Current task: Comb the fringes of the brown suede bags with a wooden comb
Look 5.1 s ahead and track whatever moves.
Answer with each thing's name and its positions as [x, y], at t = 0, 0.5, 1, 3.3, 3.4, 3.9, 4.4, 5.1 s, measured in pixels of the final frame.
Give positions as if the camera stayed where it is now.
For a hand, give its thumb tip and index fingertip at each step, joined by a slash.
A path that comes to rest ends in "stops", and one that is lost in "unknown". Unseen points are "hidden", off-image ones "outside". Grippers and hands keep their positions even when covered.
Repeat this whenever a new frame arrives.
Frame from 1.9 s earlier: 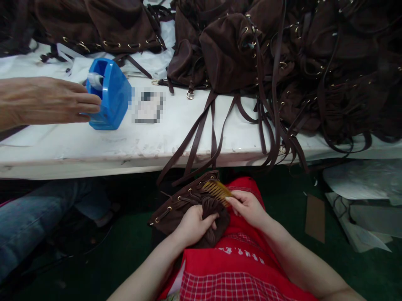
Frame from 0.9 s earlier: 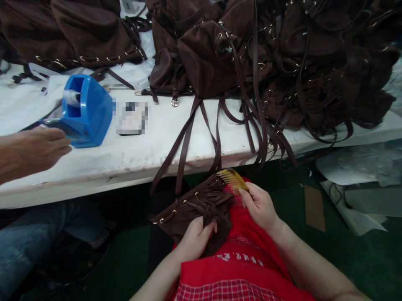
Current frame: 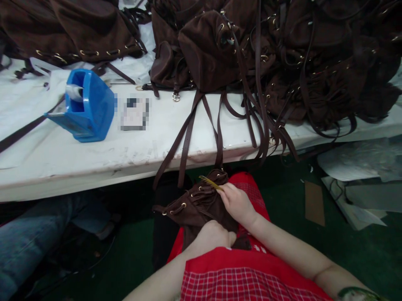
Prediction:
yellow-brown wooden comb: [212, 184] [232, 187] [212, 185] [118, 275] outside [157, 240] [213, 177] [168, 232]
brown suede fringed bag: [197, 213] [202, 213] [192, 217] outside outside [111, 300] [165, 249] [153, 247]
left hand: [229, 242]/[224, 244] [197, 198]/[202, 198] [157, 201]/[158, 198] unknown
right hand: [220, 195]/[218, 195] [229, 201]/[228, 195] [214, 198]/[213, 189] outside outside [167, 270]/[163, 258] [218, 187]/[214, 188] [188, 231]/[174, 226]

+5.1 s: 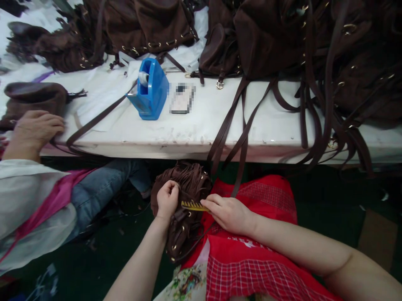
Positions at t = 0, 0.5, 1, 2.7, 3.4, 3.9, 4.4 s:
yellow-brown wooden comb: [197, 206] [207, 173] [219, 166] [187, 180] [199, 172] [206, 168] [204, 203]
brown suede fringed bag: [182, 213] [182, 208] [182, 203] [179, 193] [176, 190] [180, 194] [174, 241]
left hand: [177, 186]/[179, 189] [181, 190]/[184, 192] [220, 185]/[215, 180] [172, 180]/[159, 171] [195, 200]/[187, 181] [191, 211]/[186, 190] [177, 251]/[191, 240]
right hand: [213, 210]/[202, 202] [218, 179]/[210, 172] [228, 176]/[222, 166] [200, 183]/[192, 176] unknown

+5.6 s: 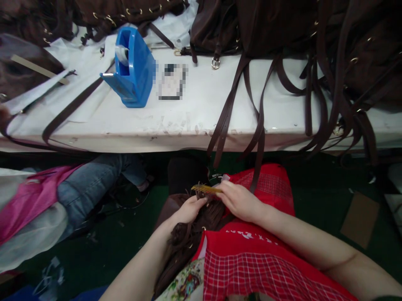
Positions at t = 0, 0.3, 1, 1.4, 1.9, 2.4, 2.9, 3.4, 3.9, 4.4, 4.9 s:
yellow-brown wooden comb: [209, 190] [202, 198] [219, 174] [205, 189] [208, 181] [225, 167] [220, 193] [219, 179] [225, 168] [210, 179] [210, 180]
brown suede fringed bag: hidden hidden [184, 223] [183, 226] [184, 224] [185, 223] [186, 221] [186, 221] [184, 222] [190, 216] [190, 218]
right hand: [220, 193]/[217, 195] [212, 201]/[212, 200] [224, 178]/[225, 183] [215, 196]/[213, 196] [216, 186]/[218, 188] [231, 172]/[233, 178] [229, 198]/[230, 200] [231, 184]/[228, 180] [229, 173]/[230, 177] [219, 188]/[214, 189] [219, 182]/[216, 179]

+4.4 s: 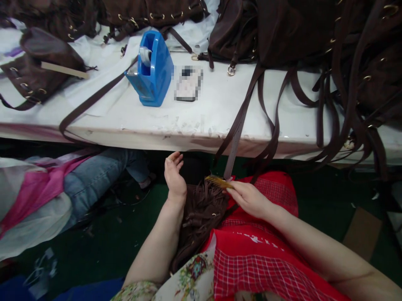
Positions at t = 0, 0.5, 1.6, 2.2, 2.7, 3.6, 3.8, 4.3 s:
yellow-brown wooden comb: [219, 182] [216, 183] [215, 200] [218, 175] [226, 175] [216, 182] [214, 178] [198, 180]
brown suede fringed bag: [198, 217] [197, 219] [199, 220] [200, 219] [197, 219] [170, 210] [165, 208] [174, 214]
left hand: [170, 160]/[181, 154] [174, 163]/[187, 162] [184, 166]/[195, 162] [223, 184]/[224, 189] [187, 167]/[190, 162] unknown
right hand: [228, 191]/[222, 192] [226, 186]/[222, 183] [228, 200]/[225, 200] [228, 179]/[226, 178] [232, 183]/[233, 186] [218, 198]/[214, 193] [215, 198]/[211, 188] [206, 192]/[201, 189]

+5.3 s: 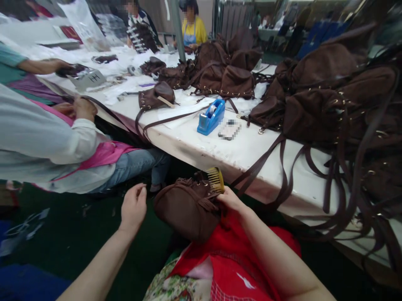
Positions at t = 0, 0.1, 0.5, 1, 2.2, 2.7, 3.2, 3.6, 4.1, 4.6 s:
yellow-brown wooden comb: [216, 181] [215, 183] [224, 198] [222, 187] [246, 209] [235, 192] [242, 187] [237, 195] [224, 209] [225, 207]
brown suede fringed bag: [188, 209] [188, 215] [190, 234] [196, 208] [208, 224] [207, 223] [206, 210] [202, 223] [202, 223] [199, 225]
left hand: [146, 188]/[149, 186] [154, 174]/[157, 169] [219, 187]/[218, 192] [202, 197]/[205, 191] [233, 205]/[232, 209] [233, 198]/[233, 195] [232, 193]/[232, 201] [231, 217]/[231, 223] [230, 218]/[229, 223] [236, 231]/[235, 233]
right hand: [210, 196]/[209, 195] [209, 201]/[205, 197] [219, 218]/[212, 208] [224, 199]/[221, 194] [241, 216]/[241, 224] [224, 205]/[226, 205] [227, 199]/[228, 202] [228, 206]/[231, 212] [231, 218]/[229, 221] [230, 218]/[229, 218]

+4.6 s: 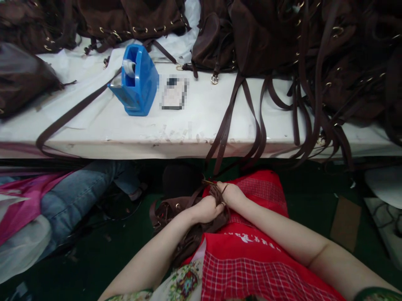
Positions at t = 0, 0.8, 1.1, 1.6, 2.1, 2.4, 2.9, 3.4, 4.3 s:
yellow-brown wooden comb: [210, 183] [233, 175] [224, 196] [220, 193] [227, 175] [236, 173] [225, 192] [240, 177] [223, 182]
brown suede fringed bag: [190, 222] [192, 219] [193, 218] [190, 219] [190, 217] [189, 217] [190, 215] stops
left hand: [228, 205]/[227, 206] [225, 203]/[227, 206] [227, 204]/[230, 205] [228, 210]/[229, 206] [232, 218]/[229, 219] [230, 203]/[233, 204] [228, 205]/[230, 209] [229, 210]/[229, 212] [235, 204]/[232, 210]
right hand: [218, 192]/[218, 191] [238, 180]/[239, 185] [234, 201]/[233, 203] [231, 197]/[229, 198] [232, 181]/[233, 183] [242, 180]/[242, 184] [235, 197]/[234, 197] [244, 180]/[244, 184] [236, 188]/[233, 186]

